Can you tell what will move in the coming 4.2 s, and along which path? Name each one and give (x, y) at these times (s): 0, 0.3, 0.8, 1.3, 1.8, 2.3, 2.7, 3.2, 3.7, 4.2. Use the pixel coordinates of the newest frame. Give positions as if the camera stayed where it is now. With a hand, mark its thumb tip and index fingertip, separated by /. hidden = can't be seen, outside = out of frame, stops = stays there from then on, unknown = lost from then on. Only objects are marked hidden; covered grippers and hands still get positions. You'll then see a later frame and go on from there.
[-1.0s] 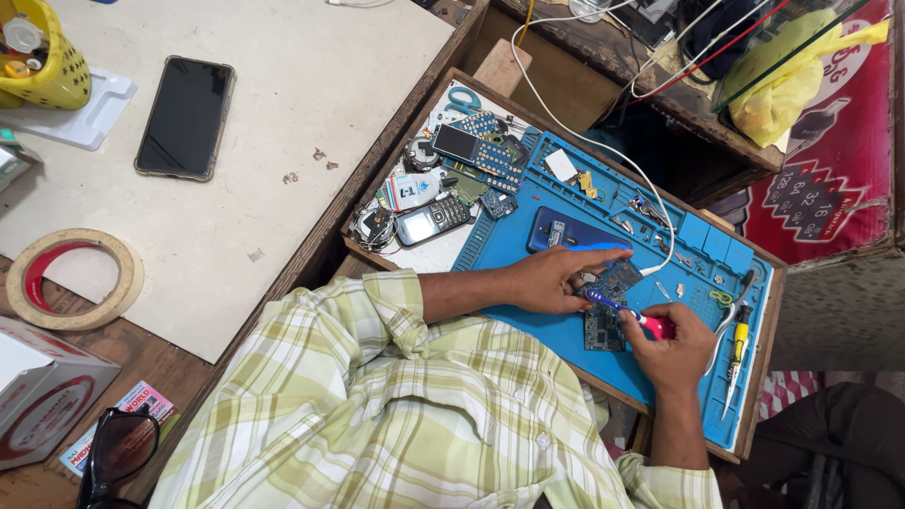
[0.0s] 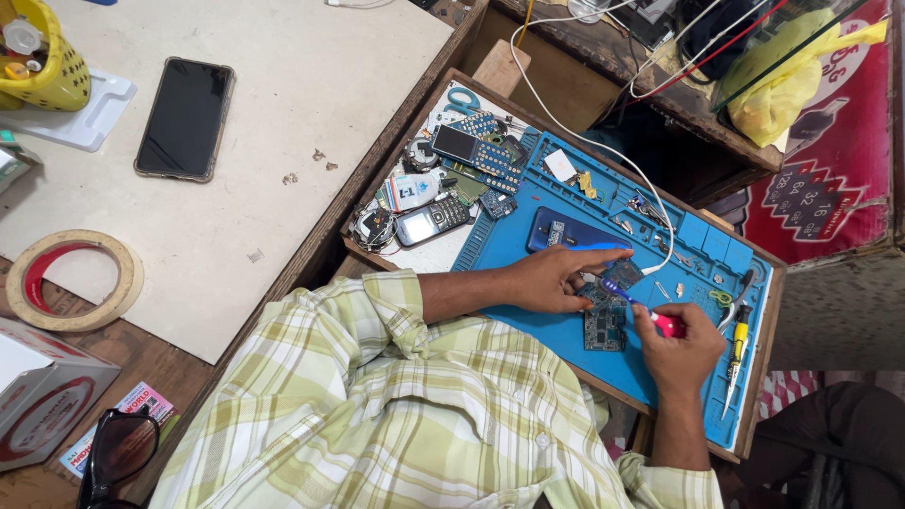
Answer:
left hand: (584, 307)/(632, 246) (581, 307)/(632, 249) (591, 306)/(629, 246) (600, 301)/(623, 257) (596, 300)/(623, 254) (600, 299)/(618, 269) (599, 304)/(612, 280) (597, 305)/(608, 282) (596, 302)/(605, 283) (598, 287)/(621, 242)
right hand: (636, 308)/(658, 311) (650, 300)/(668, 310) (624, 309)/(648, 312) (643, 301)/(662, 309) (629, 307)/(650, 312) (627, 308)/(650, 313) (632, 306)/(656, 311) (633, 308)/(656, 313) (631, 306)/(656, 311) (633, 302)/(639, 309)

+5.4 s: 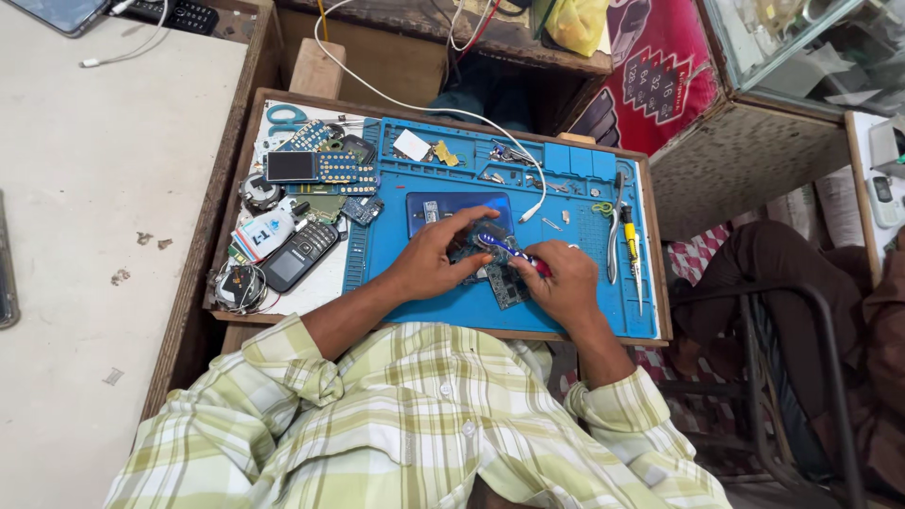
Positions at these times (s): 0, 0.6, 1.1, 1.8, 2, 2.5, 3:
blue and red toothbrush: (515, 256) (524, 251) (513, 252) (497, 267) (487, 278) (511, 255) (533, 234)
dark phone circuit board: (492, 263) (497, 264) (486, 270) (476, 267) (472, 263) (491, 264) (500, 259)
left hand: (490, 263)/(494, 213) (486, 261)/(492, 218) (469, 253)/(474, 214) (447, 227)/(454, 206) (445, 222)/(450, 203) (471, 236)/(472, 189) (488, 257)/(502, 206)
right hand: (511, 261)/(526, 257) (516, 257)/(534, 252) (510, 262)/(517, 248) (493, 280)/(500, 265) (487, 287)/(491, 269) (512, 264)/(512, 250) (534, 240)/(538, 230)

